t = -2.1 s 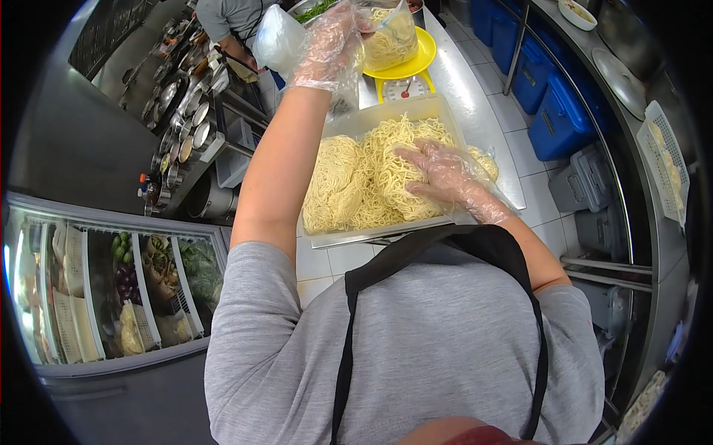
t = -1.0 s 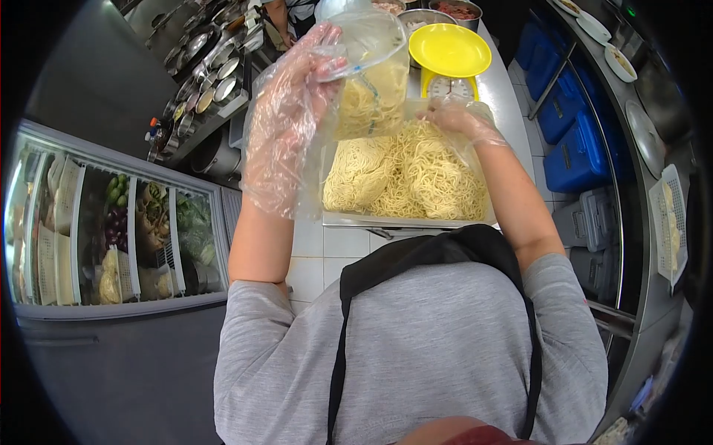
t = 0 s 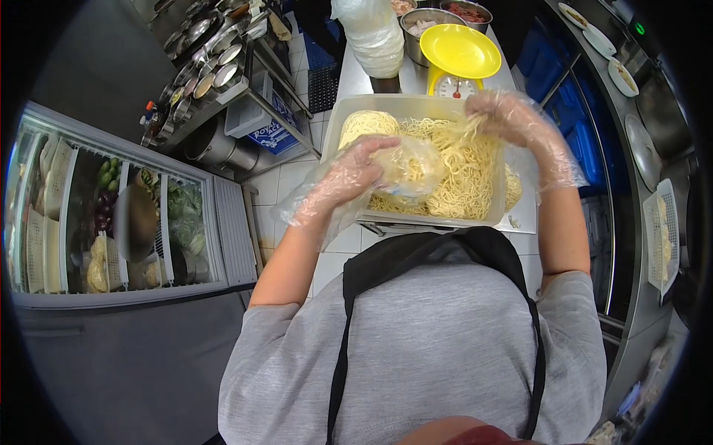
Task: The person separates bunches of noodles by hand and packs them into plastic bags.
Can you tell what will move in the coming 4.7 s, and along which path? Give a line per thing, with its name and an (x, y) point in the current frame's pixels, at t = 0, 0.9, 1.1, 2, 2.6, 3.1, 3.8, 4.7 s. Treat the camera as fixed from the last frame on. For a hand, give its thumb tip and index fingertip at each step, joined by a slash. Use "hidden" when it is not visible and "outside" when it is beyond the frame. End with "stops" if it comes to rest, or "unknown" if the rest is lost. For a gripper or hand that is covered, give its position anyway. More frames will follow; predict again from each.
clear plastic bag of noodles: (408, 167) (414, 152) (408, 154) (402, 156) (406, 149) (416, 149) (462, 44) (485, 48)
small bunch of yellow noodles: (461, 131) (485, 34) (447, 43) (414, 121) (413, 126) hidden hidden hidden
left hand: (379, 171)/(397, 142) (397, 128)/(407, 97) (390, 134)/(400, 103) (381, 126)/(388, 99) (386, 123)/(392, 95) (398, 125)/(399, 97) outside outside
right hand: (484, 131)/(471, 111) outside outside (436, 110)/(423, 95) (423, 79)/(416, 53) (432, 88)/(433, 77) (448, 184)/(452, 145) (446, 181)/(454, 143)

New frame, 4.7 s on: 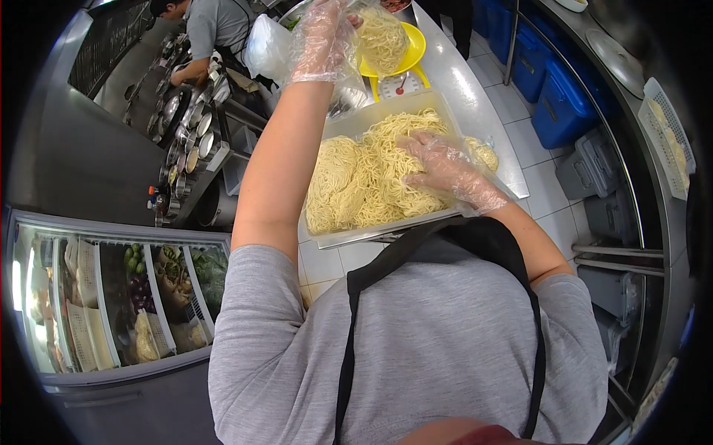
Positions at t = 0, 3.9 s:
right hand: (408, 180)/(403, 141) outside

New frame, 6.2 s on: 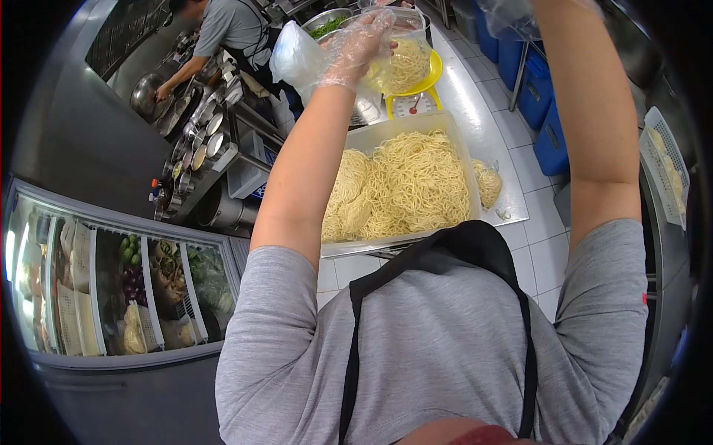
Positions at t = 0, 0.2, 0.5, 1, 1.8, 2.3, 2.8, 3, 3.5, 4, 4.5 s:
clear plastic bag of noodles: hidden (403, 62) (394, 59) (397, 146) (419, 163) (375, 174) (410, 192) (400, 179) (392, 197) (396, 171) (388, 132)

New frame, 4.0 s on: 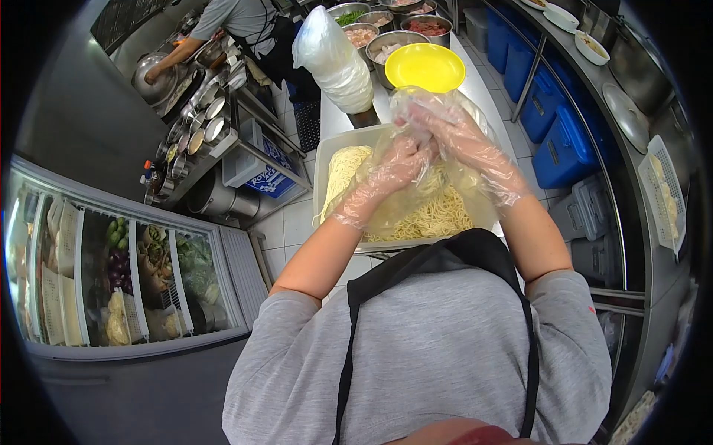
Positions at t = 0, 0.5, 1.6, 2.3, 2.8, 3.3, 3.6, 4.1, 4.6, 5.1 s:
clear plastic bag of noodles: (423, 176) (422, 136) (431, 146) (433, 131) (423, 146) (422, 143) (428, 132) (429, 143) (431, 146) (435, 135)
left hand: (435, 149)/(435, 140) (374, 98)/(372, 92) (417, 130)/(418, 105) (427, 120)/(403, 102) (415, 97)/(396, 85) (414, 118)/(406, 97) (388, 118)/(370, 102) (403, 115)/(380, 98) (423, 110)/(419, 95) (399, 110)/(388, 94)
right hand: (408, 115)/(394, 105) (422, 111)/(427, 90) (410, 107)/(398, 96) (435, 130)/(435, 111) (421, 108)/(436, 61) (424, 104)/(409, 96) (413, 149)/(428, 101) (419, 153)/(424, 129) (401, 131)/(405, 87) (424, 149)/(430, 117)

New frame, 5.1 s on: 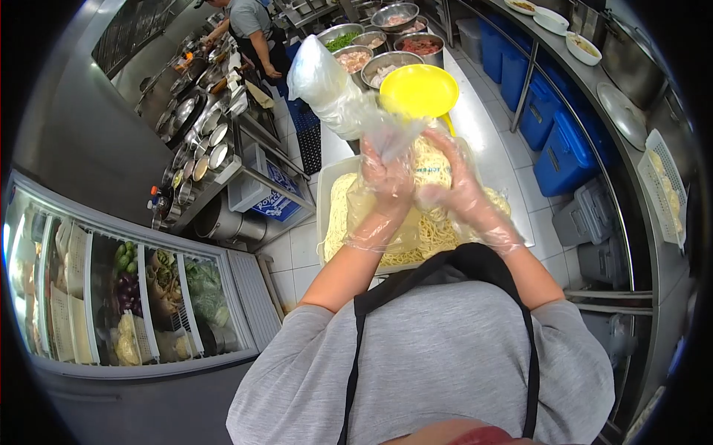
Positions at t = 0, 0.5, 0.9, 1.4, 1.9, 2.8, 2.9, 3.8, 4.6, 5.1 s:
clear plastic bag of noodles: (428, 165) (429, 161) (433, 174) (440, 148) (435, 148) (439, 193) (439, 196) (435, 201) (435, 204) (435, 208)
left hand: (391, 142)/(381, 126) (404, 140)/(397, 129) (438, 146)/(433, 127) (423, 152)/(422, 144) (400, 131)/(407, 127) (434, 182)/(428, 177) (432, 185)/(427, 179) (428, 182)/(426, 172) (420, 180)/(418, 175) (422, 190)/(421, 179)
right hand: (417, 180)/(422, 146) (420, 183)/(422, 156) (435, 119)/(421, 115) (441, 144)/(457, 130) (436, 174)/(428, 154) (444, 162)/(436, 168) (455, 155)/(444, 160) (431, 183)/(434, 177) (428, 186)/(429, 180) (427, 188)/(431, 184)

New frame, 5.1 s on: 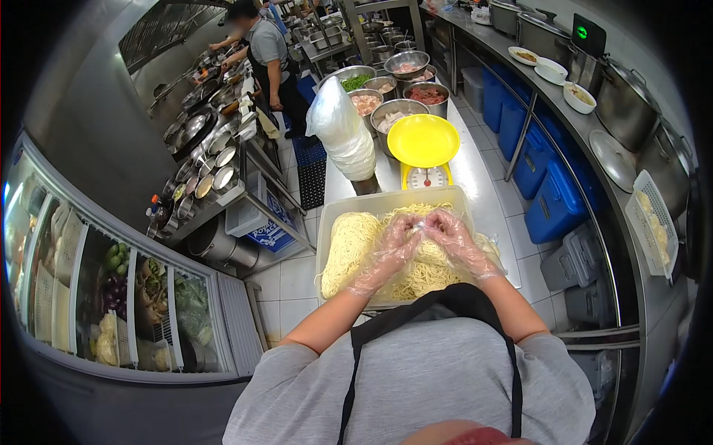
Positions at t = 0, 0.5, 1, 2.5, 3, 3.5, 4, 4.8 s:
clear plastic bag of noodles: (430, 249) (427, 250) (435, 220) hidden hidden hidden hidden hidden
empty clear plastic bag: hidden hidden hidden (329, 119) (329, 109) (325, 99) (321, 97) (422, 235)
left hand: (420, 232)/(419, 222) (418, 231)/(415, 220) (401, 233)/(391, 213) (403, 279)/(401, 241) (315, 126)/(301, 119) (305, 91)/(300, 95) (300, 36)/(309, 35) (431, 284)/(436, 275)
right hand: (425, 230)/(428, 227) (421, 236)/(426, 230) (432, 241)/(448, 206) (433, 277)/(413, 248) (426, 273)/(416, 240) (424, 274)/(416, 241) (422, 276)/(415, 237) (470, 193)/(462, 192)

